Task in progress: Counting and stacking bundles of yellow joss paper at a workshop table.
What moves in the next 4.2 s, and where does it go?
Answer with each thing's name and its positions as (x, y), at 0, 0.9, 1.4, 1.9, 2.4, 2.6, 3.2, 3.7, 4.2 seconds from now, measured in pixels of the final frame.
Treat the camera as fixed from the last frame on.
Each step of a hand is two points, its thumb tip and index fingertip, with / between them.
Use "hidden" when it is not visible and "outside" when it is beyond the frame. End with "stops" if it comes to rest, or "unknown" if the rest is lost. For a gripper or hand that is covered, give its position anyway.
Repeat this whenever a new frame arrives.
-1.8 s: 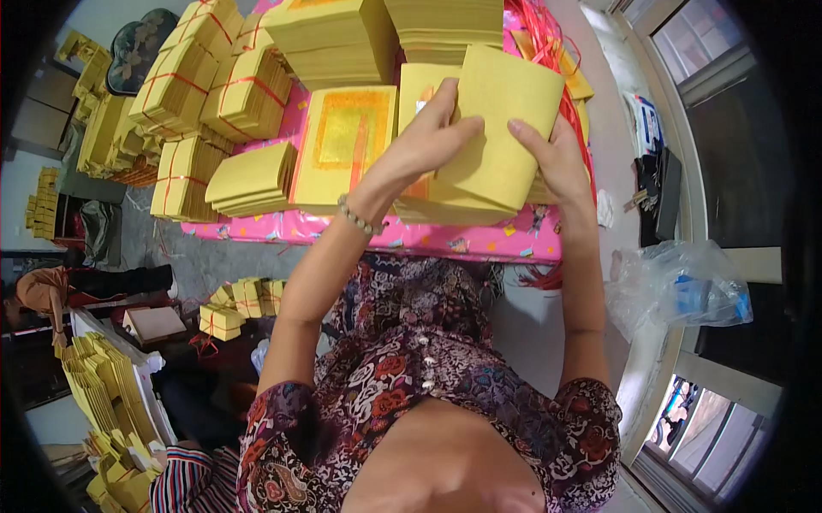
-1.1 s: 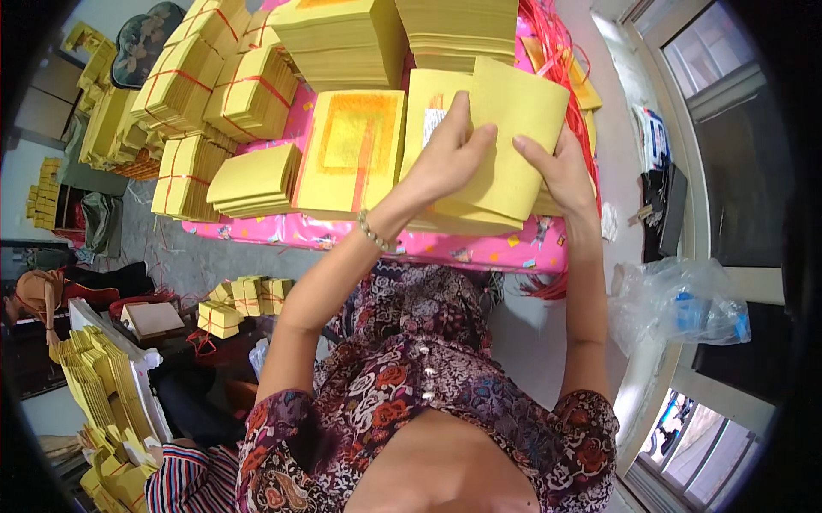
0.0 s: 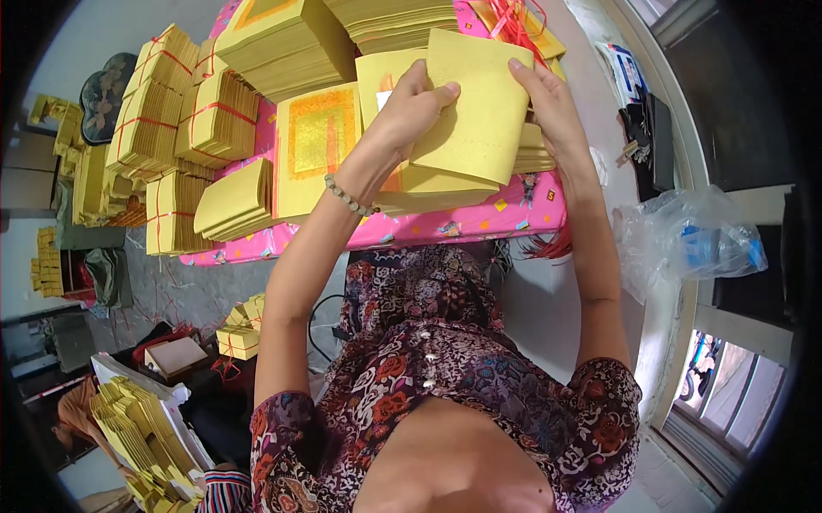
folded yellow joss paper packet: (471, 108) (481, 91) (485, 83) (521, 88) (522, 117) (520, 126) (526, 132) (526, 116) hidden
stack of folded yellow joss paper: (533, 150) (533, 150) (533, 150) (533, 150) (533, 150) (533, 150) (533, 138) (532, 124) (500, 40)
left hand: (460, 85)/(457, 77) (468, 69)/(465, 65) (474, 61)/(470, 47) (523, 66)/(516, 57) (532, 105)/(524, 94) (527, 118)/(523, 106) (527, 127)/(509, 121) (531, 110)/(513, 95) (480, 45)/outside
right hand: (514, 60)/(501, 65) (511, 92)/(502, 107) (511, 123)/(498, 121) (565, 92)/(554, 88) (550, 134)/(538, 141) (553, 149)/(540, 156) (532, 149)/(527, 153) (533, 136)/(533, 131) (534, 93)/(543, 39)

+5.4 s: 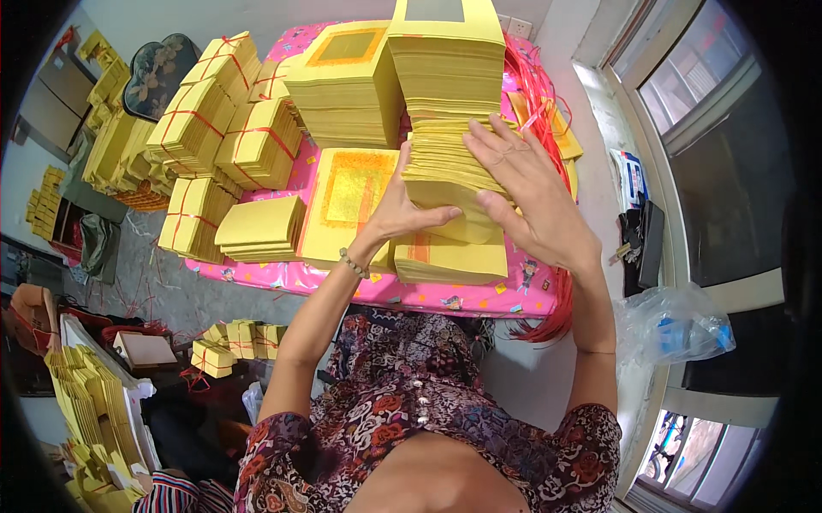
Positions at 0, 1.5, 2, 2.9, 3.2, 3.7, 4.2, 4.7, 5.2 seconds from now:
left hand: (454, 216)/(426, 147) (445, 218)/(437, 188) (445, 216)/(442, 190) (440, 225)/(441, 193) (447, 222)/(444, 185) (454, 213)/(446, 187) (449, 215)/(436, 178) (448, 221)/(431, 175) (445, 222)/(438, 198)
right hand: (480, 198)/(477, 134) (484, 228)/(514, 212) (486, 220)/(509, 210) (506, 204)/(506, 195) (502, 200)/(504, 188) (493, 217)/(510, 193) (488, 217)/(512, 163) (527, 156)/(516, 135) (517, 158)/(505, 139)

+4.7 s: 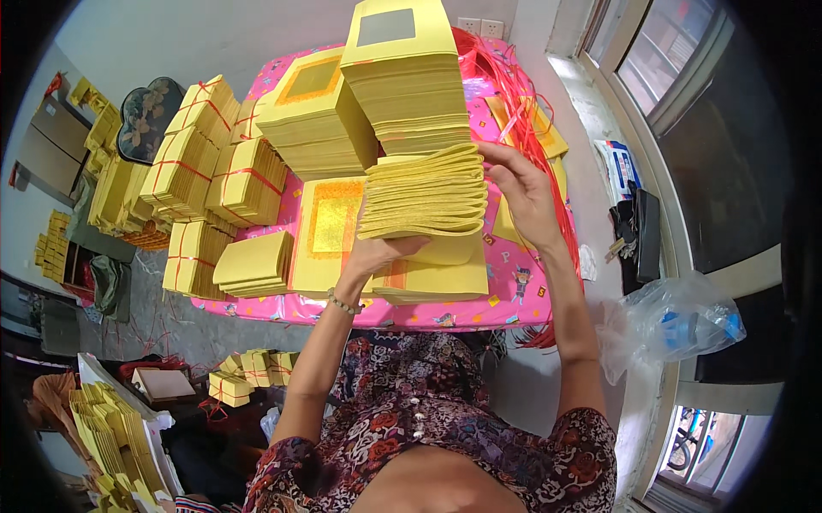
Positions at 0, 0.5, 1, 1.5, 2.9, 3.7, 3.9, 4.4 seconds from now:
stack of folded yellow joss paper: (424, 199) (423, 196) (420, 197) (420, 193) (508, 190) (521, 238) (521, 237) (501, 228)
left hand: (426, 241)/(406, 197) (424, 242)/(416, 219) (419, 244)/(416, 216) (422, 237)/(415, 214) (518, 177)/(502, 169) (410, 303)/(416, 262) (407, 303)/(413, 262) (407, 296)/(405, 265)
right hand: (493, 167)/(480, 146) (484, 170)/(471, 152) (479, 176)/(468, 154) (481, 187)/(470, 151) (542, 170)/(526, 153) (525, 226)/(522, 228) (527, 228)/(533, 224) (454, 294)/(453, 269)

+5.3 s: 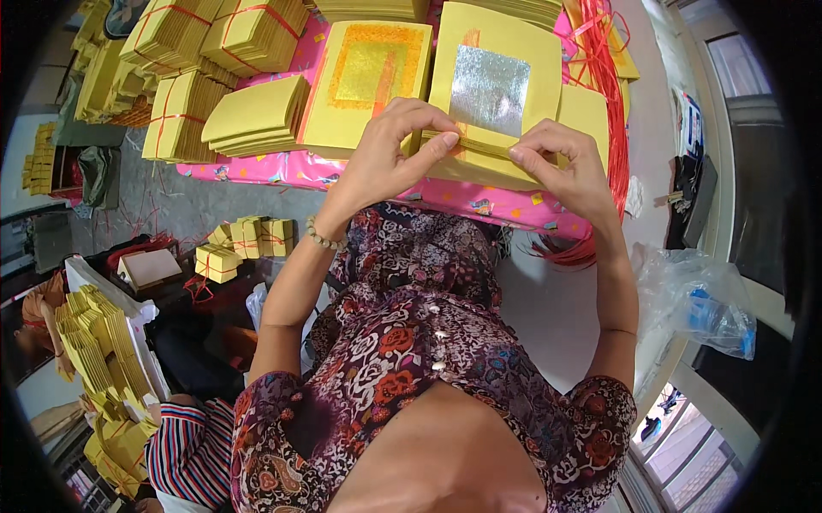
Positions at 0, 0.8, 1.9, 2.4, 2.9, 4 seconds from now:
folded yellow joss paper packet: (492, 87) (508, 74) (513, 66) (523, 30) (554, 66) (540, 75)
left hand: (451, 139)/(452, 133) (470, 90)/(473, 75) (475, 77)/(476, 74) (482, 42)/(483, 35) (493, 72)/(481, 51) (520, 52)/(521, 55)
right hand: (518, 156)/(519, 158) (569, 138)/(560, 110) (528, 112)/(527, 83) (557, 122)/(561, 102) (563, 98)/(573, 67) (569, 72)/(557, 50)

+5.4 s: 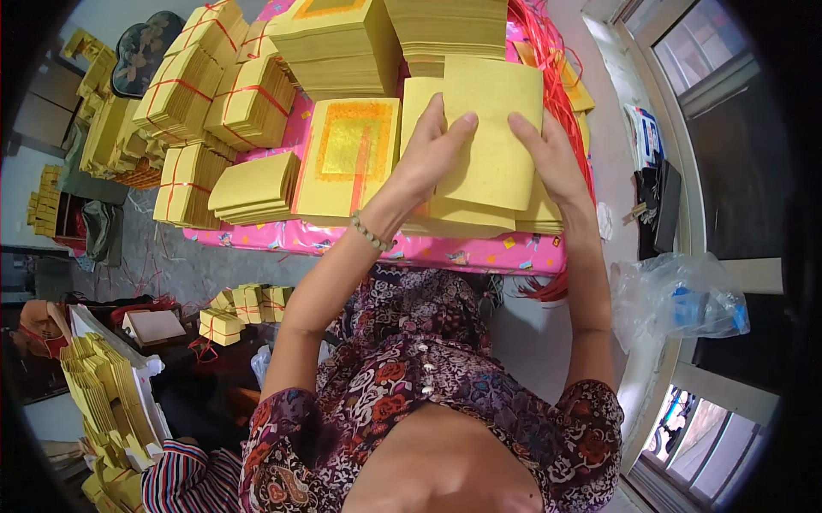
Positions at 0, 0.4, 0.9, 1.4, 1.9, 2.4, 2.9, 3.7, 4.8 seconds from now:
stack of folded yellow joss paper: (539, 210) (539, 210) (539, 210) (539, 210) (539, 210) (539, 210) (539, 210) (529, 182) (533, 184)
folded yellow joss paper packet: (488, 132) (491, 138) (488, 147) (477, 145) (484, 121) (495, 135) (549, 151) (527, 174) (531, 177)
left hand: (477, 113)/(477, 97) (476, 120)/(472, 102) (476, 130)/(476, 110) (464, 124)/(461, 101) (470, 103)/(468, 82) (479, 114)/(476, 89) (535, 133)/(516, 112) (516, 242)/(536, 205) (529, 259)/(541, 212)
right hand: (511, 118)/(504, 97) (513, 121)/(507, 101) (538, 103)/(529, 96) (517, 125)/(504, 131) (516, 137)/(506, 146) (540, 126)/(522, 129) (570, 135)/(556, 129) (534, 174)/(553, 153) (541, 188)/(536, 178)

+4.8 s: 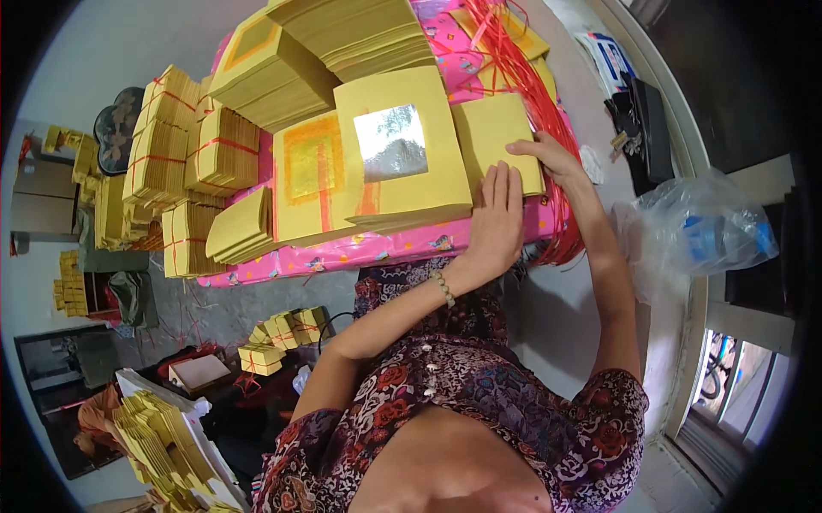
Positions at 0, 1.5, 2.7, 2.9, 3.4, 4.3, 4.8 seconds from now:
stack of folded yellow joss paper: (497, 145) (386, 123) (380, 122) (379, 111) (380, 113) (374, 114) (370, 115)
left hand: (518, 223)/(512, 172) (361, 122)/(370, 120) (342, 128)/(347, 117) (352, 120)/(355, 107) (363, 109)/(357, 91) (380, 113)/(358, 87) (378, 111)/(354, 85)
right hand: (511, 147)/(507, 137) (445, 197)/(462, 124) (431, 196)/(444, 137) (420, 170)/(436, 73) (408, 102)/(414, 65) (428, 147)/(434, 74) (423, 167)/(427, 90)

